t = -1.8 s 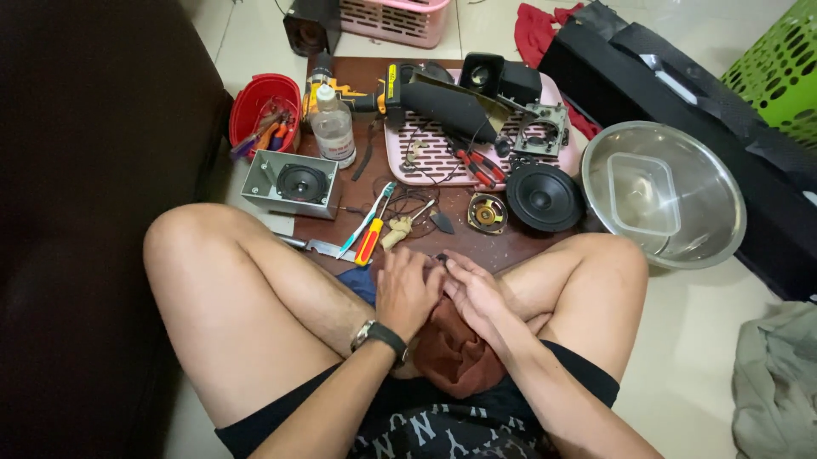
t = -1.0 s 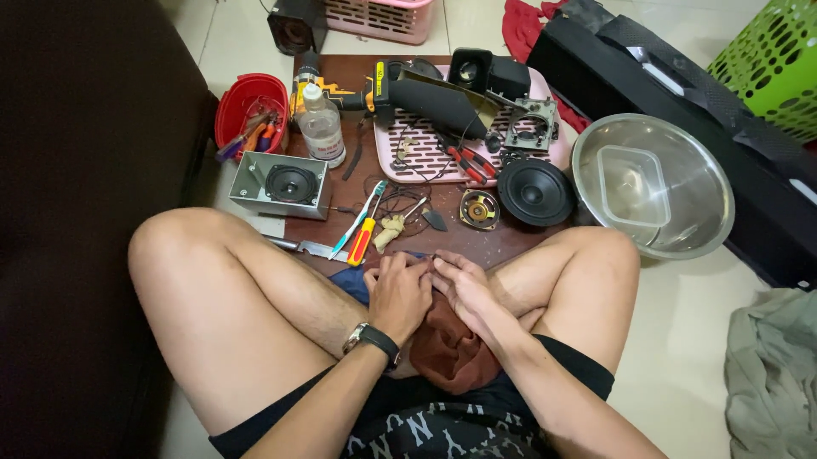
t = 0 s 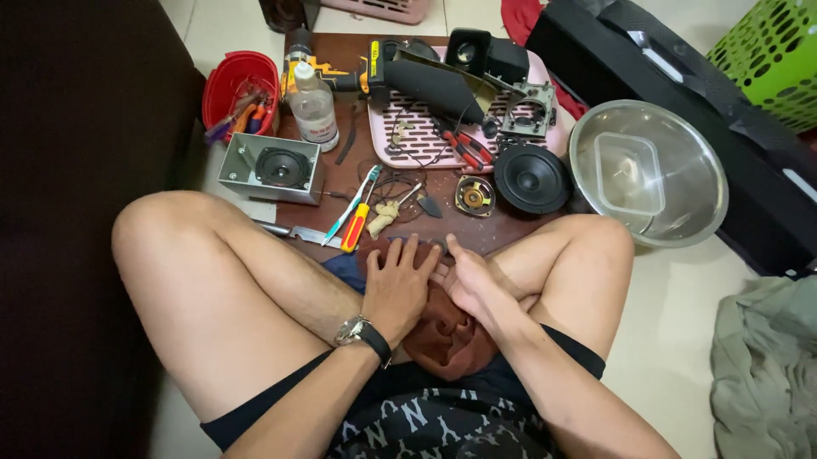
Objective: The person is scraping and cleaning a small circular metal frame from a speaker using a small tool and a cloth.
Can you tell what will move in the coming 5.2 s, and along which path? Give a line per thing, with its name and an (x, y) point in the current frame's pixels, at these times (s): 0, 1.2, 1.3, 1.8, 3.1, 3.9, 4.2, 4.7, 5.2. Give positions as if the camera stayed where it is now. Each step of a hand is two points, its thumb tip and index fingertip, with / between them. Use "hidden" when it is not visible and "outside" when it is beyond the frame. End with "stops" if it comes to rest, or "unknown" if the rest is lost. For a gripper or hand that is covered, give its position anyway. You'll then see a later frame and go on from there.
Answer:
small dark round metal speaker part: (443, 251) (435, 253) (431, 257) (429, 261) (430, 266) (431, 265) (430, 260) (429, 248) (424, 253)
brown cloth: (447, 334) (445, 332) (444, 334) (439, 328) (434, 327) (433, 324) (428, 321) (431, 318) (437, 321)
left hand: (423, 273)/(439, 250) (423, 266)/(431, 255) (425, 265)/(430, 258) (425, 274)/(425, 260) (422, 268)/(426, 264) (420, 271)/(423, 272) (420, 260)/(428, 264) (410, 244)/(415, 240) (418, 262)/(420, 253)
right hand: (449, 234)/(436, 242) (441, 234)/(431, 246) (434, 239)/(428, 251) (427, 243)/(417, 254) (429, 249)/(420, 261) (427, 246)/(417, 258) (429, 244)/(417, 256) (438, 244)/(429, 230) (427, 250)/(417, 238)

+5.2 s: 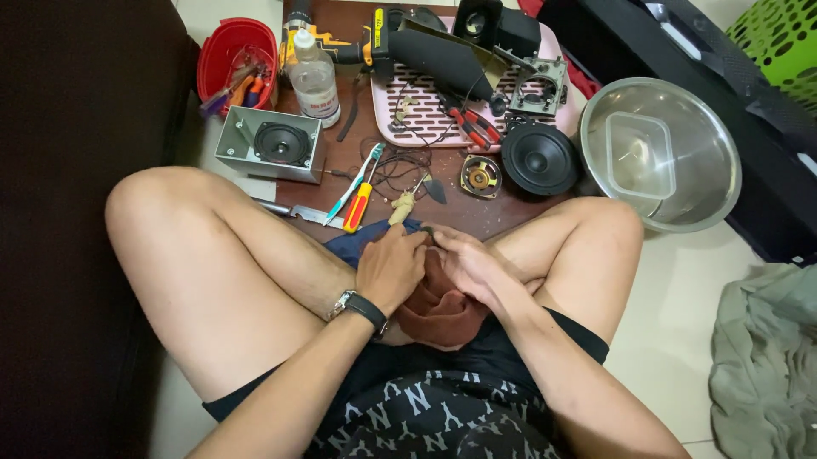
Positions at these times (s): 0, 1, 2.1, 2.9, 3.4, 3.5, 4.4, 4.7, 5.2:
small dark round metal speaker part: (429, 236) (504, 185) (539, 169) stops
brass speaker frame: (480, 176) (480, 176) (481, 174) (447, 199) (445, 203) (444, 204) (439, 234) (438, 236) (429, 233)
left hand: (423, 245)/(424, 235) (423, 227)/(417, 227) (411, 221)/(408, 210) (408, 208)/(402, 219) (414, 214)/(405, 221) (416, 215)/(404, 222) (433, 228)/(428, 221) (432, 232)/(425, 228) (398, 223)/(391, 210)
right hand: (432, 232)/(421, 221) (510, 174)/(515, 171) (472, 191)/(478, 189) (466, 200)/(465, 197) (462, 204)/(463, 200) (462, 202)/(463, 200) (439, 213)/(435, 217) (438, 219)/(434, 220) (435, 216)/(441, 213)

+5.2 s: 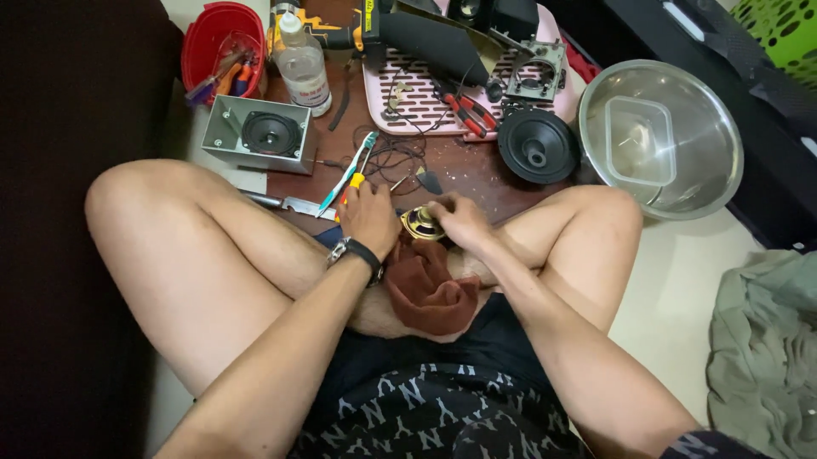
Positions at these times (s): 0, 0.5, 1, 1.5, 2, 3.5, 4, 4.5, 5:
brass speaker frame: (424, 223) (421, 216) (417, 217) (418, 217) (419, 212) (417, 215) (422, 206) (419, 214) (418, 218)
scraper with beige wrapped handle: (387, 194) (392, 209) (405, 230) (407, 223) (412, 224) hidden hidden (413, 228) (410, 234)
left hand: (391, 213)/(384, 200) (402, 219)/(402, 210) (406, 243)/(406, 242) (412, 240)/(412, 240) (420, 236)/(421, 236) (428, 236)/(424, 237) (423, 217)/(425, 220) (426, 238)/(419, 237) (420, 248)/(417, 242)
right hand: (429, 205)/(436, 202) (415, 233)/(422, 206) (412, 233)/(431, 212) (424, 233)/(431, 213) (443, 220)/(437, 211) (438, 221)/(435, 203) (444, 223)/(436, 206) (442, 223)/(437, 217) (435, 233)/(440, 220)

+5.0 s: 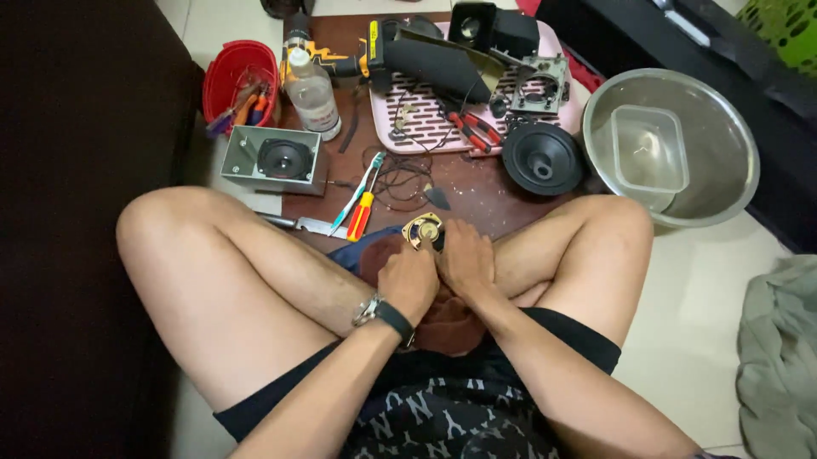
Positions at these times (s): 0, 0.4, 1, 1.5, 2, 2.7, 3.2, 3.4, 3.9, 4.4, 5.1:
left hand: (426, 261)/(424, 255) (435, 253)/(424, 236) (426, 258)/(425, 239) (415, 255)/(421, 245) (421, 248)/(422, 244) (424, 246)/(425, 248) (418, 255)/(418, 243) (423, 260)/(426, 251) (431, 254)/(433, 252) (429, 249)/(428, 244) (426, 247)/(427, 239)
right hand: (442, 246)/(446, 234) (448, 232)/(442, 225) (427, 245)/(446, 227) (425, 249)/(438, 217) (433, 248)/(440, 221) (434, 247)/(447, 223) (433, 246)/(448, 221) (430, 243)/(448, 222) (452, 236)/(450, 225) stops

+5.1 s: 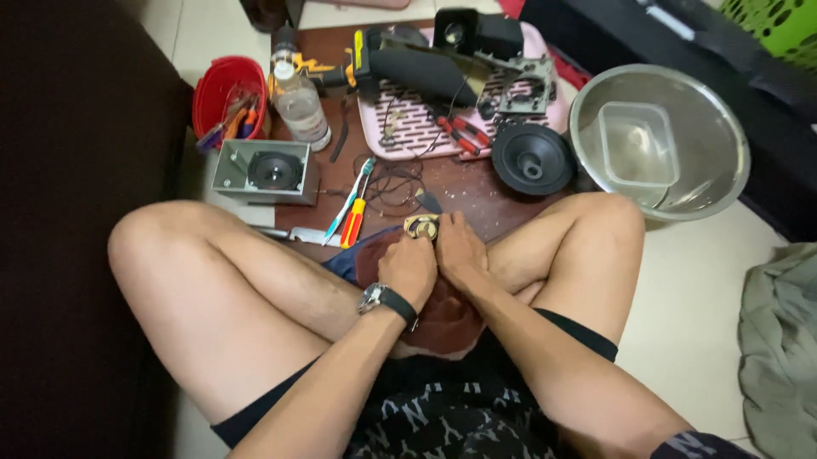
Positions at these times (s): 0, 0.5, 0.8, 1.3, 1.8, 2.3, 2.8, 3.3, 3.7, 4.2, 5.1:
scraper with beige wrapped handle: hidden hidden (415, 247) hidden hidden hidden (405, 243) (360, 246) stops
teal and white toothbrush: (349, 200) (349, 200) (349, 200) (349, 200) (349, 200) (349, 200) (349, 200) (350, 192) (355, 191) (370, 167) (628, 173)
left hand: (418, 253)/(420, 245) (417, 251)/(414, 245) (419, 261)/(421, 248) (420, 249)/(417, 239) (421, 245)/(421, 248) (412, 262)/(413, 241) (408, 257)/(412, 243) (355, 211)/(352, 212) (344, 212)/(343, 210) (362, 194)/(366, 191) (615, 177)/(612, 182)
right hand: (446, 236)/(443, 229) (440, 243)/(443, 231) (427, 250)/(441, 228) (442, 243)/(443, 230) (435, 242)/(441, 230) (423, 253)/(441, 229) (422, 254)/(442, 229) (420, 254)/(436, 222) (426, 238)/(437, 222) (429, 226)/(448, 215) (620, 160)/(620, 165)

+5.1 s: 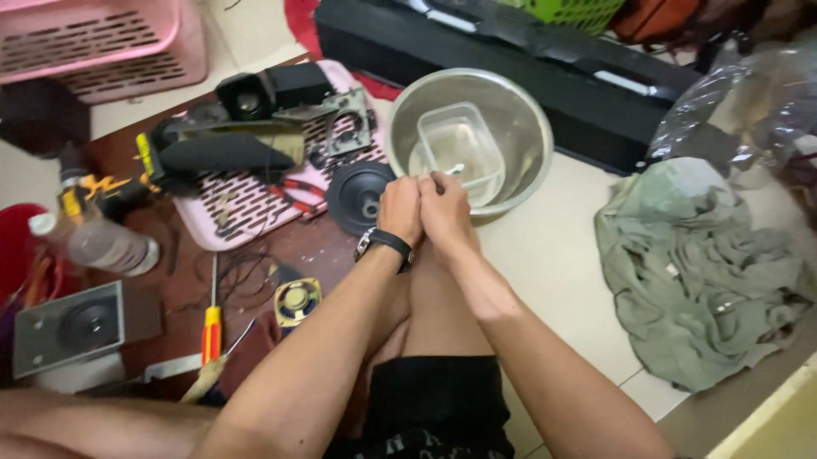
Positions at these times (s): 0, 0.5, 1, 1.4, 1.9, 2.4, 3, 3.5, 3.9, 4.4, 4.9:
teal and white toothbrush: (431, 181) (428, 169) (420, 179) (399, 194) (382, 221) (218, 314) (223, 350) (209, 347) (215, 345) (230, 352) (222, 353)
left hand: (424, 188)/(428, 191) (425, 168)/(425, 180) (409, 185)/(413, 185) (397, 198)/(399, 194) (373, 226)/(383, 229) (220, 348)/(237, 328) (224, 352)/(231, 355) (211, 349)/(217, 355) (215, 351)/(212, 360) (233, 352)/(235, 363) (215, 363)/(244, 340)
right hand: (418, 173)/(428, 171) (419, 174)/(422, 177) (420, 178)/(416, 182) (418, 188)/(430, 181) (394, 207)/(406, 196) (225, 319)/(232, 316) (280, 337)/(298, 301) stops

